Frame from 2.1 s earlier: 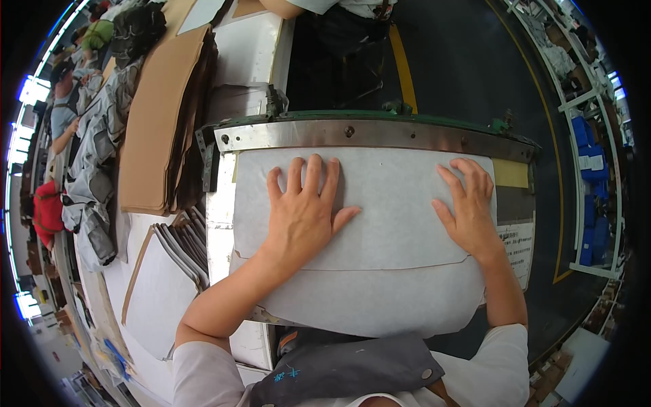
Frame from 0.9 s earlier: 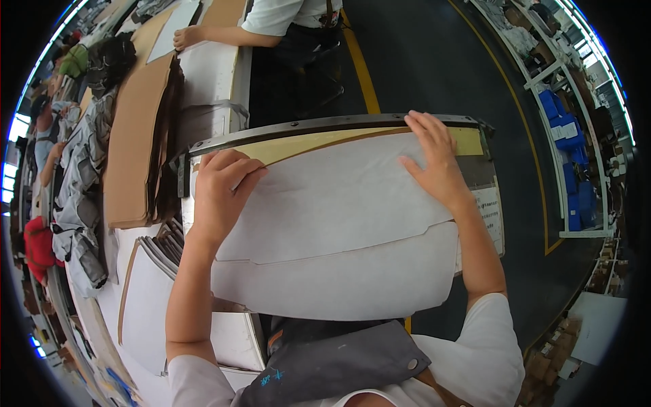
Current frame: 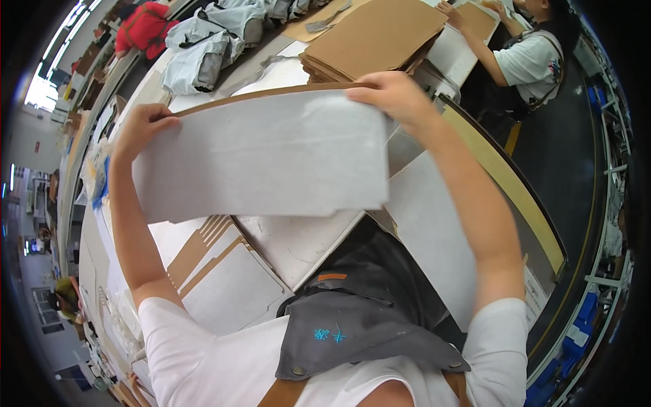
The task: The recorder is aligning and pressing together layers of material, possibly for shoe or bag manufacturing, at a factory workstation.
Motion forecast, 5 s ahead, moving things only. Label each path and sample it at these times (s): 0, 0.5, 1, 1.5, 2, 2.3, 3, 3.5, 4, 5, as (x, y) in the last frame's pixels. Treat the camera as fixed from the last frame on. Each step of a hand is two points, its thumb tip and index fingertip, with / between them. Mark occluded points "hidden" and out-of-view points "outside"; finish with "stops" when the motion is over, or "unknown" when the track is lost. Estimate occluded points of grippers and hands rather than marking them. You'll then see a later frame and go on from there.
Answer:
white panel with brown edge: (267, 153) (254, 149) stops
white panel with brown edge: (432, 224) (452, 230) (485, 215) (485, 215) (480, 213) (478, 214) (473, 216) (470, 219) (470, 220) (453, 231)
left hand: (174, 118)/(171, 118) (400, 244)/(429, 217) (462, 211)/(479, 187) (467, 203)/(479, 176) (460, 197)/(475, 172) (462, 199)/(477, 174) (460, 200)/(475, 174) (459, 202)/(475, 177) (461, 201)/(478, 176) (457, 170)/(472, 149)
right hand: (351, 95)/(350, 92) (464, 267)/(474, 239) (499, 234)/(509, 211) (505, 238)/(516, 218) (507, 237)/(518, 219) (507, 241)/(519, 221) (504, 241)/(518, 221) (504, 241)/(519, 223) (506, 241)/(521, 221) (512, 250)/(532, 228)

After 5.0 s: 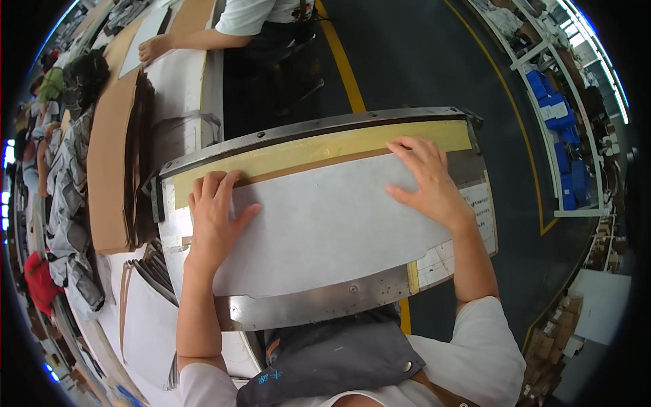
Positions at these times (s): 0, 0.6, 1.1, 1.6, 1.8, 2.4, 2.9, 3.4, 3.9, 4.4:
white panel with brown edge: (325, 222) (248, 333) (164, 318) (143, 317) stops
stack of white and brown panels: hidden outside outside outside outside outside outside outside (241, 400) (316, 305)
white panel with brown edge: hidden (269, 378) (269, 378) (271, 374) (271, 375) (262, 377) (266, 380) outside (237, 311) (315, 248)
left hand: (247, 204)/(235, 175) (187, 370)/(178, 367) outside outside outside outside outside outside (157, 364)/(148, 343) (212, 306)/(187, 280)
right hand: (391, 188)/(391, 145) (328, 204)/(329, 200) (132, 293)/(131, 287) (228, 358)/(211, 351) (225, 358)/(210, 354) (216, 358)/(195, 339) (230, 386)/(218, 367) outside outside (434, 231)/(430, 199)

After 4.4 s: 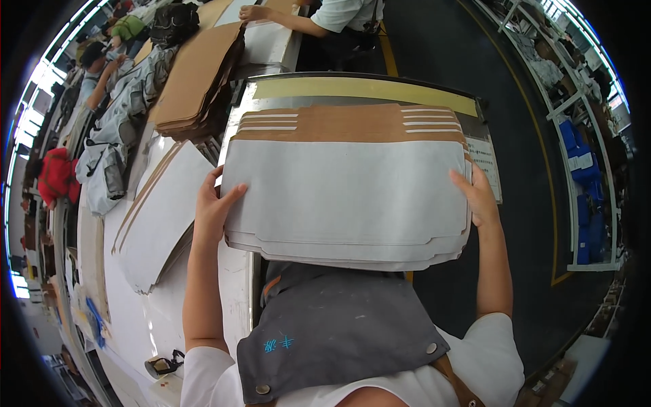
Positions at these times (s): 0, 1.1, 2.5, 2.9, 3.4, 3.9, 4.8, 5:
stack of white and brown panels: (346, 183) (318, 196) (358, 218) stops
white panel with brown edge: (346, 190) (322, 191) (354, 237) (373, 167) (359, 148) (357, 151) (358, 159) (357, 158)
left hand: (246, 183)/(229, 168) (214, 181)/(241, 158) (327, 208)/(332, 192) (324, 96)/(316, 75) (342, 135)/(341, 105) (338, 135)/(340, 104) (331, 140)/(333, 109) (329, 140)/(333, 109)
right hand: (450, 172)/(449, 156) (420, 128)/(411, 129) (439, 194)/(440, 179) (458, 103)/(462, 95) (396, 127)/(388, 105) (401, 131)/(396, 107) (401, 140)/(398, 113) (400, 140)/(397, 112)

